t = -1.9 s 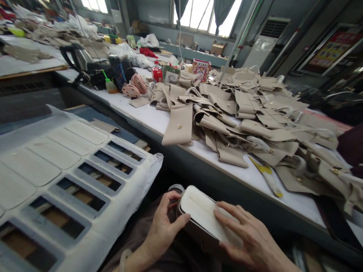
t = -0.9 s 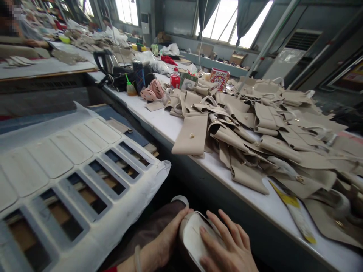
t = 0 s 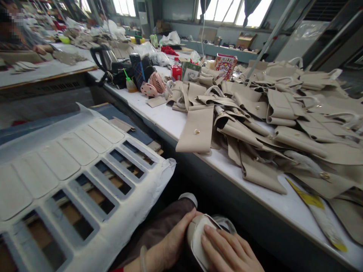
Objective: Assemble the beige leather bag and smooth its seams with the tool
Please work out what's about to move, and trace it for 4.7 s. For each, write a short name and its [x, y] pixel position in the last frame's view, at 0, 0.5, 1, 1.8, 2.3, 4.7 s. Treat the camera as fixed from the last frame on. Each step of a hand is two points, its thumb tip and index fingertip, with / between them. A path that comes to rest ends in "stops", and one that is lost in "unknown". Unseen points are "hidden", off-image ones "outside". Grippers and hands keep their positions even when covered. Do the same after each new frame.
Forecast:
beige leather bag: [203, 242] [208, 243] [213, 245] outside outside outside

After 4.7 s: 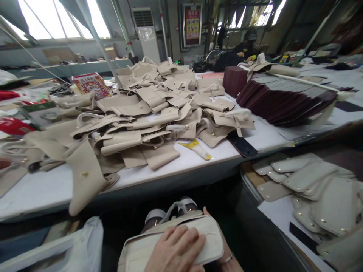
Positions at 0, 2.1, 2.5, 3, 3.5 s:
beige leather bag: [170, 243] [167, 254] [174, 260] [175, 255] [176, 252]
left hand: [209, 269]/[206, 237] [210, 261]/[214, 249] [211, 224]/[217, 228] [210, 222]/[219, 224] [207, 224]/[219, 226]

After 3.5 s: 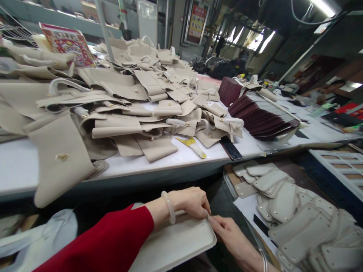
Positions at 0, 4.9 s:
left hand: [204, 215]/[213, 217] [145, 224]/[145, 226]
right hand: [207, 219]/[206, 235] [173, 224]/[164, 213]

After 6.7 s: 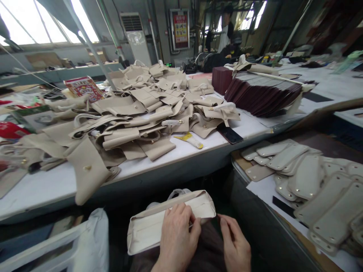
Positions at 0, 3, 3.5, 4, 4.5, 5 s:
beige leather bag: [169, 222] [170, 220] [180, 220] [178, 219] [179, 219] [181, 220]
yellow-bladed scraper tool: [190, 140] [223, 158] [223, 180] [224, 206] [219, 230] [218, 230]
left hand: [195, 217]/[194, 226] [123, 196]/[130, 198] [220, 176]/[223, 207] [206, 215]/[220, 212] [208, 214]/[222, 199] [208, 213]/[222, 194]
right hand: [221, 222]/[216, 217] [213, 165]/[214, 170] unknown

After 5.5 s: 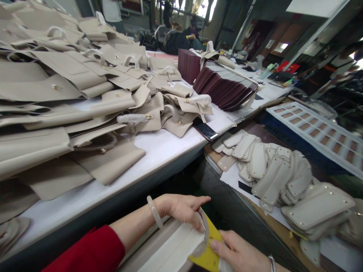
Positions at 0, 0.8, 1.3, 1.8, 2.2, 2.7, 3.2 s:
beige leather bag: [169, 246] [161, 257] [169, 246] [169, 250] [170, 251] [170, 243] [153, 271]
yellow-bladed scraper tool: [213, 250] outside [186, 195] [188, 197] [198, 200] hidden hidden
left hand: [203, 239]/[209, 198] [194, 218]/[197, 218] [195, 216]/[195, 227] [195, 217]/[193, 230] [195, 218]/[184, 237] [199, 212]/[195, 229] [203, 224]/[196, 232]
right hand: [206, 241]/[209, 256] [202, 267]/outside [175, 201]/[175, 216] [185, 199]/[188, 206] [198, 192]/[203, 199] [217, 228]/[219, 234] [236, 238]/[238, 244]

